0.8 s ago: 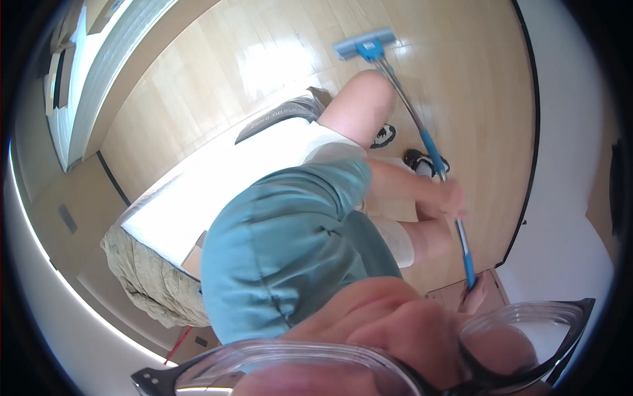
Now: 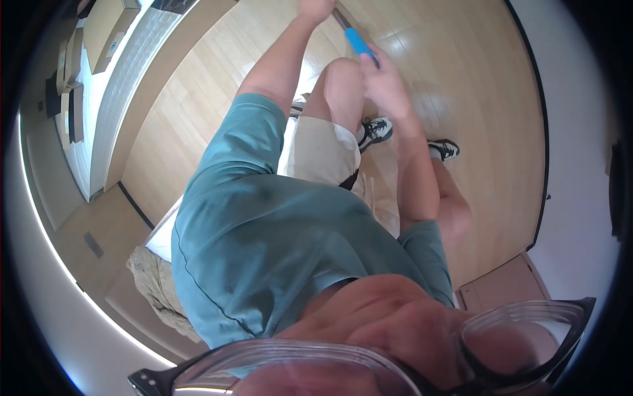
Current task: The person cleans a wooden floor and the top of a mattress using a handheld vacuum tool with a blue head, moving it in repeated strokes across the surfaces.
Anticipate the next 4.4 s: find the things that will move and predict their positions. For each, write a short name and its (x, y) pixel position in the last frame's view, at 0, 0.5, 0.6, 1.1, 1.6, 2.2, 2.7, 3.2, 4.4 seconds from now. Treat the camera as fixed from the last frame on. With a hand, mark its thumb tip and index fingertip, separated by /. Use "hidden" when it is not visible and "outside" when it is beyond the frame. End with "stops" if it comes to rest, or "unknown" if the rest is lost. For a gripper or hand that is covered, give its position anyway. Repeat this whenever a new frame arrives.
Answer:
blue sponge mop with metal pole: (341, 20) (428, 155) (439, 183) (390, 101) (387, 86) (409, 156) (403, 64) (440, 196) (379, 143)
left hand: outside/(322, 4) (460, 217)/(451, 206) (463, 237)/(458, 230) (409, 131)/(409, 128) (417, 120)/(417, 119) (419, 208)/(419, 204) (402, 77)/(397, 61) (439, 240)/(438, 235) (271, 230)/(278, 209)
right hand: (364, 59)/(365, 52) (497, 259)/(490, 266) (505, 281)/(497, 287) (468, 176)/(462, 187) (480, 171)/(475, 183) (442, 266)/(431, 273) (410, 157)/(416, 145) (448, 310)/(442, 306) (350, 115)/(345, 115)

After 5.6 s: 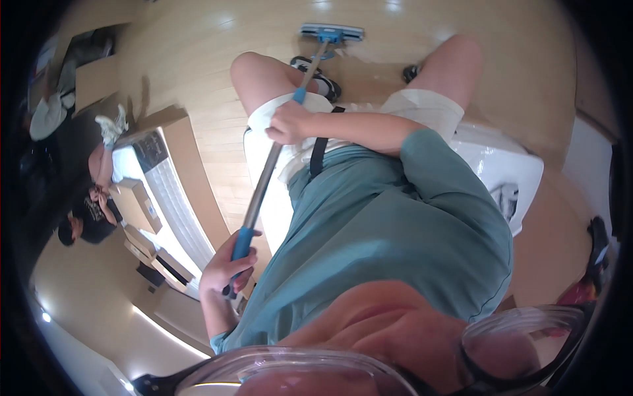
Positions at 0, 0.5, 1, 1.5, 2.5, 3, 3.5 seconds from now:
blue sponge mop with metal pole: (300, 95) (339, 15) (408, 62) (376, 40) (451, 62) (361, 53) (484, 74)
left hand: (257, 257)/(260, 232) (342, 99)/(349, 100) (447, 95)/(452, 86) (425, 57)/(423, 54) (495, 86)/(489, 82) (426, 53)/(418, 49) (529, 99)/(523, 91)
right hand: (271, 130)/(287, 128) (345, 57)/(350, 60) (497, 167)/(500, 160) (509, 87)/(524, 87) (583, 124)/(596, 138) (518, 45)/(539, 44) unknown

